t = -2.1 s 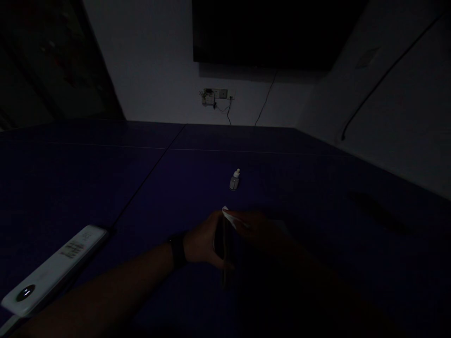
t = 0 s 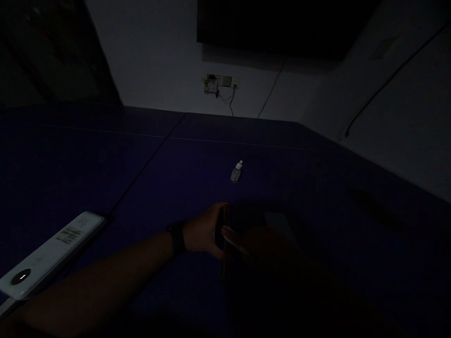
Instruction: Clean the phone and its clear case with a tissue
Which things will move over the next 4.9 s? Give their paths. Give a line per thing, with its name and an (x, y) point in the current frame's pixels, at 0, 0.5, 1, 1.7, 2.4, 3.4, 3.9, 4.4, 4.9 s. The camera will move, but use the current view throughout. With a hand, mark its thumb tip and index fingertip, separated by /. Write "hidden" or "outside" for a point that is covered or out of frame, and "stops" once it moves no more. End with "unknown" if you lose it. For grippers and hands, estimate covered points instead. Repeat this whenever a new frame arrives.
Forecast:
white tissue: (235, 245) (233, 243) (231, 251) (228, 264) (228, 251) (228, 262) (229, 250) (226, 272) (231, 259)
right hand: (238, 247)/(220, 229) (239, 253)/(220, 240) unknown

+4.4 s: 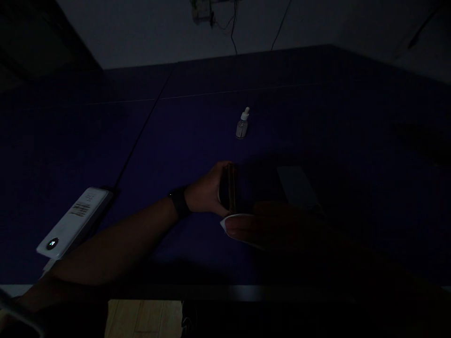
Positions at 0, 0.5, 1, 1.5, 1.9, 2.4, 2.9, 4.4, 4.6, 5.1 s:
phone with patterned back: (230, 195) (231, 196) (233, 192) (247, 196) (281, 179) (281, 204) (277, 206) (280, 211) (278, 206) (279, 214)
white tissue: (233, 229) (237, 217) (243, 207) (270, 201) (309, 170) (307, 192) (310, 188) (297, 195) (300, 185) (307, 214)
left hand: (236, 221)/(239, 169) (237, 223)/(241, 168) (242, 218)/(237, 166) (258, 200)/(242, 163) (291, 204)/(278, 158) (309, 246)/(281, 180) (305, 247)/(280, 179) (309, 250)/(280, 184) (309, 249)/(281, 186) (304, 244)/(279, 184)
right hand: (248, 229)/(227, 225) (251, 221)/(229, 216) (256, 218)/(235, 213) (258, 230)/(246, 185) (283, 208)/(295, 147) (294, 235)/(287, 179) (312, 203)/(290, 181) (313, 200)/(286, 190) (306, 191)/(285, 175) (320, 220)/(293, 217)

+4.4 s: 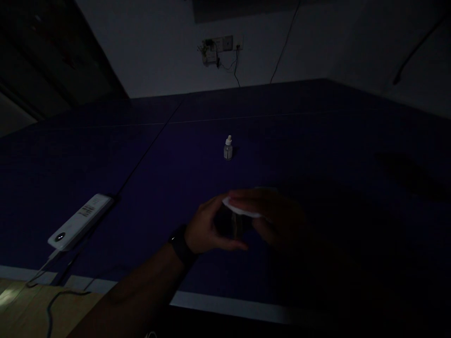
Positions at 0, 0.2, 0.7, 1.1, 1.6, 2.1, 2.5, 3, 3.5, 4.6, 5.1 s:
phone with patterned back: (235, 223) (235, 219) (235, 227) (236, 221) (235, 211) (234, 209) (236, 214) (235, 221) (235, 212) (233, 214) (236, 232)
white tissue: (240, 209) (245, 201) (241, 224) (240, 208) (237, 231) (238, 238) (242, 195) (236, 205) (236, 235) (245, 193) (246, 200)
left hand: (249, 258)/(241, 201) (251, 257)/(242, 203) (250, 254)/(240, 201) (249, 254)/(241, 202) (249, 249)/(242, 205) (249, 254)/(241, 201) (249, 258)/(239, 199) (249, 258)/(240, 201) (249, 249)/(242, 203) (238, 256)/(218, 178) (239, 296)/(223, 188)
right hand: (254, 215)/(230, 204) (254, 207)/(230, 192) (252, 230)/(229, 225) (251, 222)/(229, 212) (250, 239)/(229, 237) (250, 234)/(227, 228) (250, 203)/(229, 188) (254, 215)/(229, 203) (248, 243)/(228, 240) (250, 196)/(232, 179) (248, 202)/(230, 188)

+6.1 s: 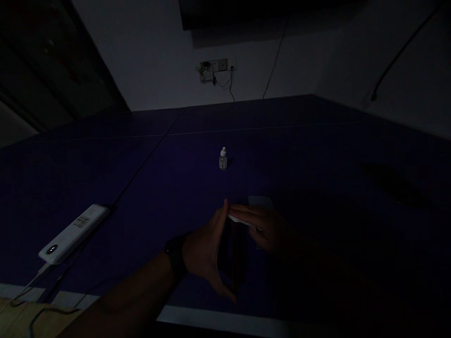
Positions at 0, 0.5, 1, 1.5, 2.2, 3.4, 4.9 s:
white tissue: (239, 221) (237, 237) (247, 217) (244, 219) (240, 238) (240, 230) (257, 244)
left hand: (230, 317)/(223, 204) (230, 314)/(223, 204) (230, 315)/(229, 204) (231, 317)/(227, 203) (229, 314)/(227, 204) (227, 314)/(230, 204) (236, 286)/(240, 209)
right hand: (250, 228)/(225, 216) (250, 239)/(224, 234) (250, 223)/(231, 207) (252, 225)/(231, 217) (247, 238)/(234, 239) (248, 239)/(227, 230) (238, 274)/(237, 221)

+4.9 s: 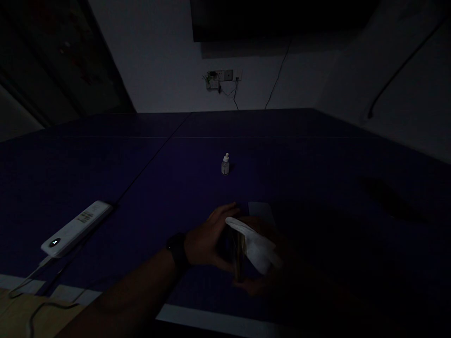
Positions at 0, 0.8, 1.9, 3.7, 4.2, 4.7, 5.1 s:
phone with patterned back: (237, 252) (235, 249) (237, 227) stops
white tissue: (256, 246) (242, 253) (250, 221) (246, 218) (243, 246) (246, 211) (249, 212)
left hand: (233, 287)/(240, 213) (241, 260)/(245, 222) (240, 262)/(241, 221) (241, 267)/(241, 218) unknown
right hand: (236, 274)/(238, 223) (240, 272)/(233, 251) (230, 255)/(237, 204) (256, 228)/(237, 203) (248, 253)/(228, 246) (248, 224)/(234, 200) (252, 224)/(237, 199)

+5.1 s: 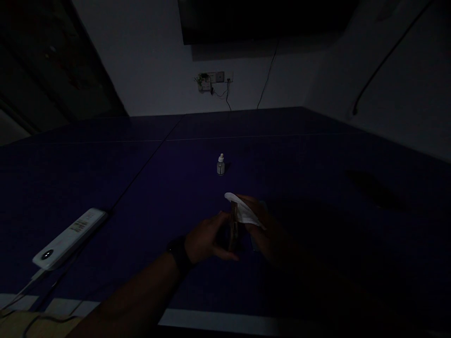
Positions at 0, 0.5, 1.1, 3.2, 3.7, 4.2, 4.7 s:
phone with patterned back: (233, 227) (229, 231) (230, 209) (224, 208) (225, 217) (227, 228) (212, 232)
white tissue: (245, 210) (241, 232) (232, 223) (229, 235) (239, 221) (249, 215) (232, 232)
left hand: (239, 266)/(237, 219) (242, 262)/(241, 215) (241, 250)/(241, 221) (239, 251)/(237, 220) unknown
right hand: (248, 222)/(233, 198) (248, 238)/(228, 230) (240, 228)/(220, 216) (235, 238)/(215, 226) (244, 225)/(225, 212) (260, 223)/(242, 204) (242, 238)/(225, 233)

